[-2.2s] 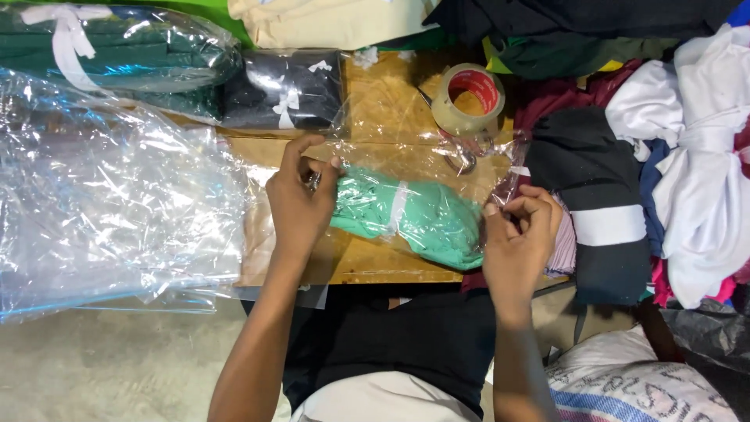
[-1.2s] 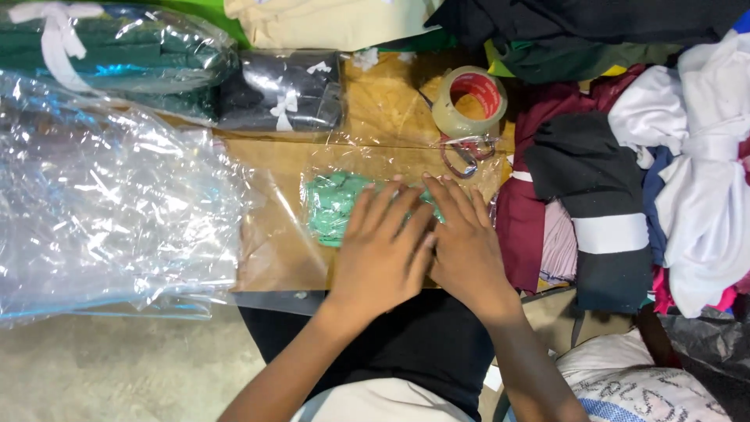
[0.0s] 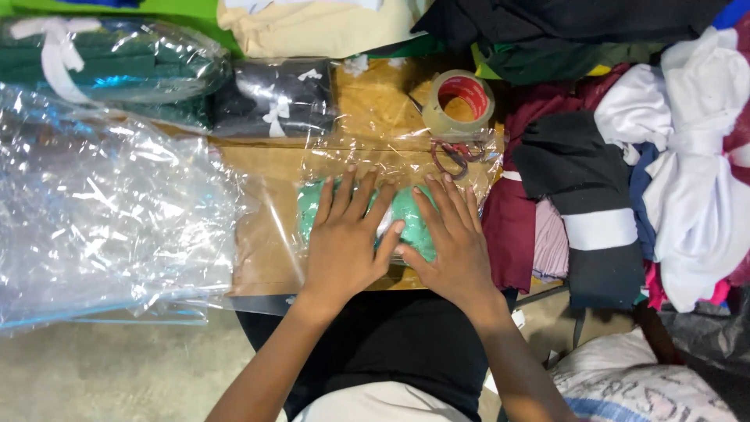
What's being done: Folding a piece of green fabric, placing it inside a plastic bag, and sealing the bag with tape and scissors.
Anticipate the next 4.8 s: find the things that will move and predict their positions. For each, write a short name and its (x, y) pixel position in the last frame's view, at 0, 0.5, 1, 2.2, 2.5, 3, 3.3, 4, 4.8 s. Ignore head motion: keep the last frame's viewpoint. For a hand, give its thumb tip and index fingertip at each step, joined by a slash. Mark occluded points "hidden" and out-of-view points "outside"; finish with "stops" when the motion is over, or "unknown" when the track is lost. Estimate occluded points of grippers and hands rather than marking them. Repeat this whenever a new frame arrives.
left hand: (402, 218)/(393, 182) (398, 218)/(385, 182) (393, 219)/(370, 182) (392, 222)/(365, 182) (391, 221)/(365, 180) (391, 223)/(365, 180) (365, 214)/(352, 176) (295, 165)/(285, 154) (294, 171)/(286, 145)
right hand: (395, 242)/(413, 187) (485, 215)/(484, 193) (467, 213)/(465, 188) (445, 206)/(455, 166) (450, 207)/(460, 168) (450, 203)/(458, 170) (471, 200)/(476, 172) (495, 189)/(508, 172) (488, 178)/(499, 158)

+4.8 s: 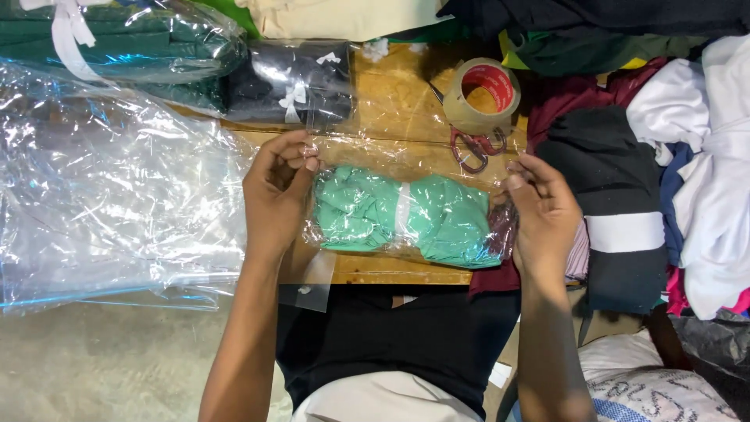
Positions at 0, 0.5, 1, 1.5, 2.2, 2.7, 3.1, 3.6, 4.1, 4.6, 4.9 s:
green fabric bundle in clear plastic bag: (404, 215) (406, 214) (404, 212) (405, 211) (404, 214) (404, 213) (406, 209) (421, 211) (434, 220) (419, 198) (417, 192)
left hand: (315, 161)/(307, 132) (315, 157)/(305, 148) (330, 173)/(326, 153) (333, 171)/(329, 154) (386, 241)/(364, 177) (322, 259)/(348, 185) (311, 228)/(338, 171) (325, 209)/(329, 187) (327, 183)/(332, 220) (351, 211)/(344, 166) (356, 204)/(339, 160)
right hand: (513, 178)/(526, 158) (525, 176)/(532, 163) (488, 191)/(499, 161) (426, 243)/(439, 187) (427, 247)/(448, 186) (470, 267)/(476, 202) (481, 252)/(487, 209) (508, 225)/(500, 205) (580, 200)/(528, 200) (491, 203)/(504, 171) (486, 190)/(505, 162)

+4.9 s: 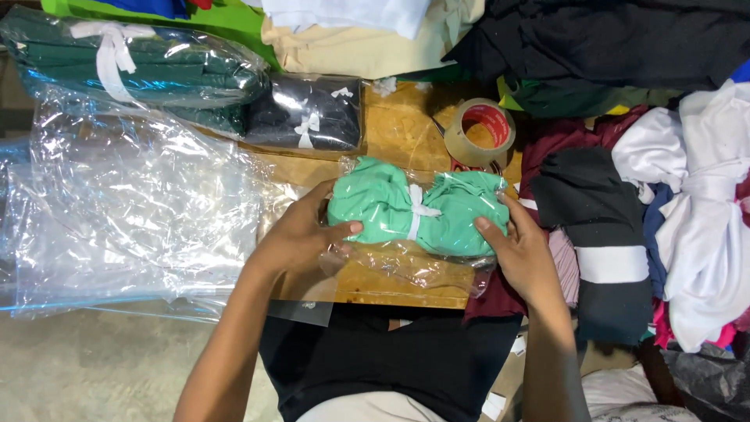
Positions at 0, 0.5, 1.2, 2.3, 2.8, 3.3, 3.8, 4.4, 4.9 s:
green fabric bundle in clear plastic bag: (417, 215) (418, 211) (418, 214) (417, 221) (418, 218) (409, 248) (412, 244) (408, 245) (411, 250)
left hand: (361, 224)/(346, 183) (359, 226)/(338, 183) (326, 227)/(321, 198) (373, 227)/(386, 179) (361, 217)/(377, 200) (400, 295)/(371, 254) (423, 247)/(412, 210) (415, 269)/(405, 213) (403, 263)/(391, 212)
right hand: (482, 216)/(500, 190) (471, 221)/(496, 185) (459, 238)/(490, 191) (465, 242)/(474, 167) (463, 240)/(480, 202) (430, 297)/(458, 239) (423, 256)/(434, 213) (434, 268)/(435, 217) (436, 278)/(436, 208)

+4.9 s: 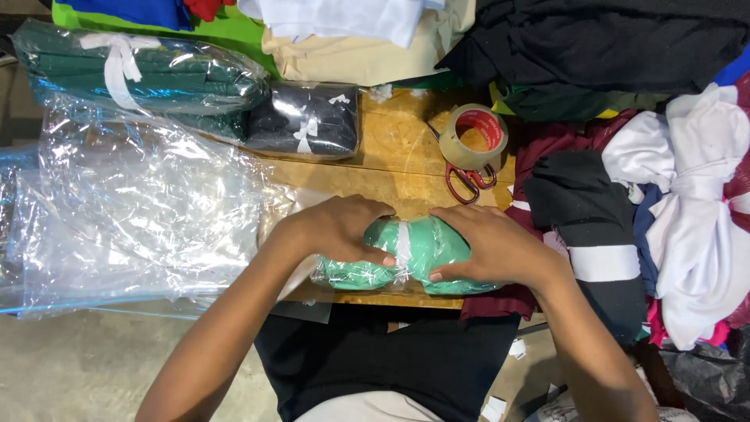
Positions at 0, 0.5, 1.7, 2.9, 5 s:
green fabric bundle in clear plastic bag: (405, 253) (401, 263) (395, 230) stops
left hand: (398, 264)/(387, 216) (388, 279)/(392, 231) (391, 272)/(386, 237) (365, 205)/(368, 198) unknown
right hand: (430, 279)/(430, 212) (428, 289)/(424, 224) (417, 282)/(430, 240) (471, 215)/(464, 209) unknown

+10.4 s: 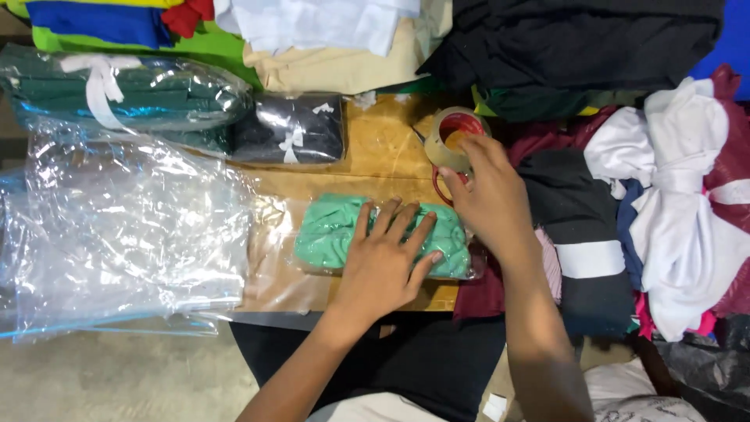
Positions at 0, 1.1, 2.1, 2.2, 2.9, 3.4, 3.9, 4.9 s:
roll of clear packing tape: (457, 138) (392, 168) (397, 190) (399, 190) (393, 173) (391, 172) (387, 170) (394, 176)
red-handled scissors: (445, 178) (445, 178) (445, 178) (445, 178) (432, 169) (450, 168) (432, 166) (423, 170)
left hand: (437, 253)/(432, 218) (372, 160)/(373, 155) (391, 159)/(385, 154) (398, 159)/(397, 155) (381, 137)/(384, 121) (382, 129)/(388, 129) (381, 139)/(395, 134) (397, 139)/(399, 134)
right hand: (443, 168)/(459, 142) (408, 199)/(403, 184) (406, 178)/(399, 183) (410, 182)/(398, 188) (445, 184)/(452, 153) (462, 183)/(468, 148) (458, 194)/(457, 133) (461, 189)/(452, 144)

